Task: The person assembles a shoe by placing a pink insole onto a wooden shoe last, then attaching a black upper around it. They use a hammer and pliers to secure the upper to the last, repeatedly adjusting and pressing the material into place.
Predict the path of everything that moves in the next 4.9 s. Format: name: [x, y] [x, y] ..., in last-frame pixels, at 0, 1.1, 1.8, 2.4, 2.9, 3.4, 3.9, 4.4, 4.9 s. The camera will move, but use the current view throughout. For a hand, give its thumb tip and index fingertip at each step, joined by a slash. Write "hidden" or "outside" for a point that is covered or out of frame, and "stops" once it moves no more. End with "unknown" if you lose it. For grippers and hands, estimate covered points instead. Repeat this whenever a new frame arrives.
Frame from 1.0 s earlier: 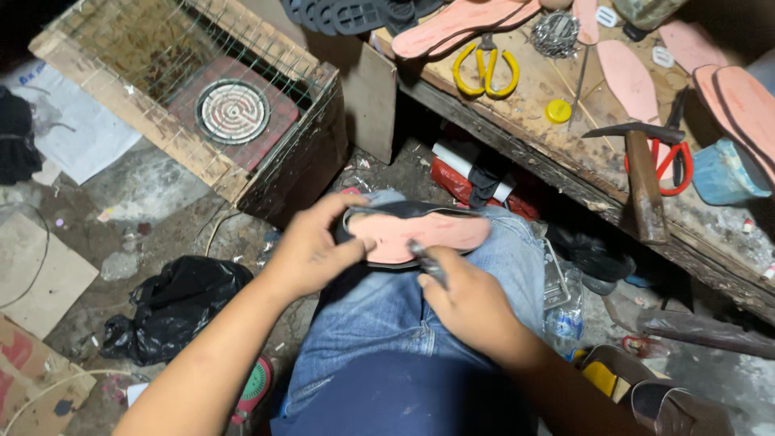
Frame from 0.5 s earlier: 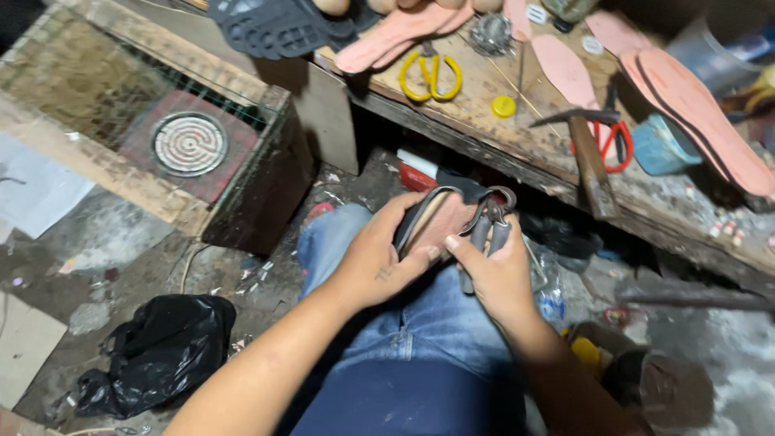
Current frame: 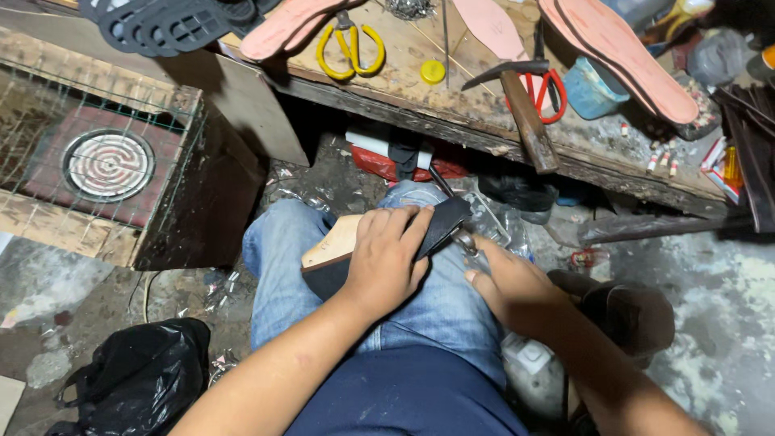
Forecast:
wooden shoe last with black upper and pink insole: [383, 248] [378, 219] [380, 244] [389, 232] [390, 231] [387, 227] [378, 246] [379, 227] [382, 245]
metal lasting pliers: [473, 251] [441, 201] [454, 246] [427, 220] [426, 237] [438, 239] [455, 240] [445, 221] [476, 250]
left hand: [424, 260]/[430, 206] [407, 219]/[406, 177] [419, 247]/[431, 204] [410, 212]/[415, 177] [406, 233]/[408, 188] [411, 212]/[414, 188] [425, 244]/[417, 200] [415, 224]/[420, 184] [424, 254]/[430, 207]
right hand: [476, 277]/[476, 244] [430, 215]/[434, 207] [452, 266]/[460, 236] [418, 230]/[431, 214] [432, 260]/[445, 251] [442, 257]/[443, 235] [464, 262]/[467, 235] [437, 236]/[438, 221] [473, 259]/[459, 264]

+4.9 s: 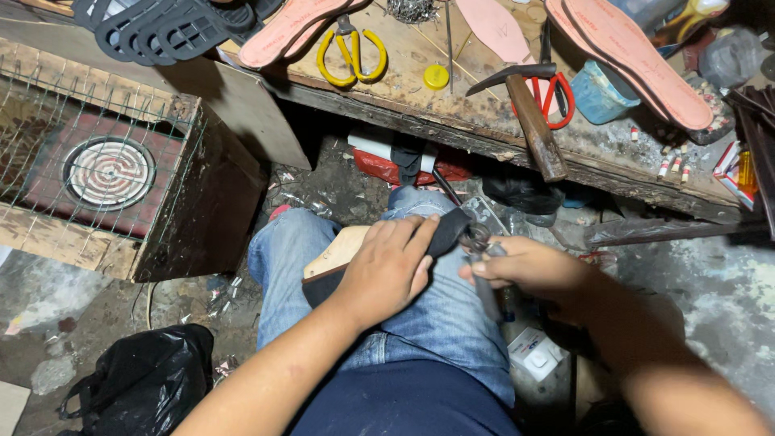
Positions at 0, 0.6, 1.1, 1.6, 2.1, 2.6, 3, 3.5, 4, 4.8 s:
wooden shoe last with black upper and pink insole: [385, 257] [384, 234] [382, 247] [383, 245] [383, 246] [384, 241] [384, 244] [382, 250] [385, 242] [386, 255]
metal lasting pliers: [482, 259] [456, 223] [460, 242] [453, 248] [452, 243] [445, 245] [440, 254] [454, 248] [444, 246] [457, 255]
left hand: [429, 265]/[435, 217] [412, 226]/[420, 188] [425, 246]/[422, 197] [422, 245]/[425, 200] [421, 252]/[426, 203] [418, 242]/[421, 196] [420, 243]/[419, 203] [425, 249]/[421, 207] [418, 242]/[419, 205] [430, 255]/[425, 216]
right hand: [478, 268]/[464, 272] [441, 226]/[438, 227] [457, 262]/[458, 235] [440, 252]/[446, 239] [467, 264]/[462, 223] [438, 249]/[445, 237] [443, 276]/[454, 262] [458, 269]/[454, 242] [442, 258]/[451, 247] [457, 270]/[462, 251]

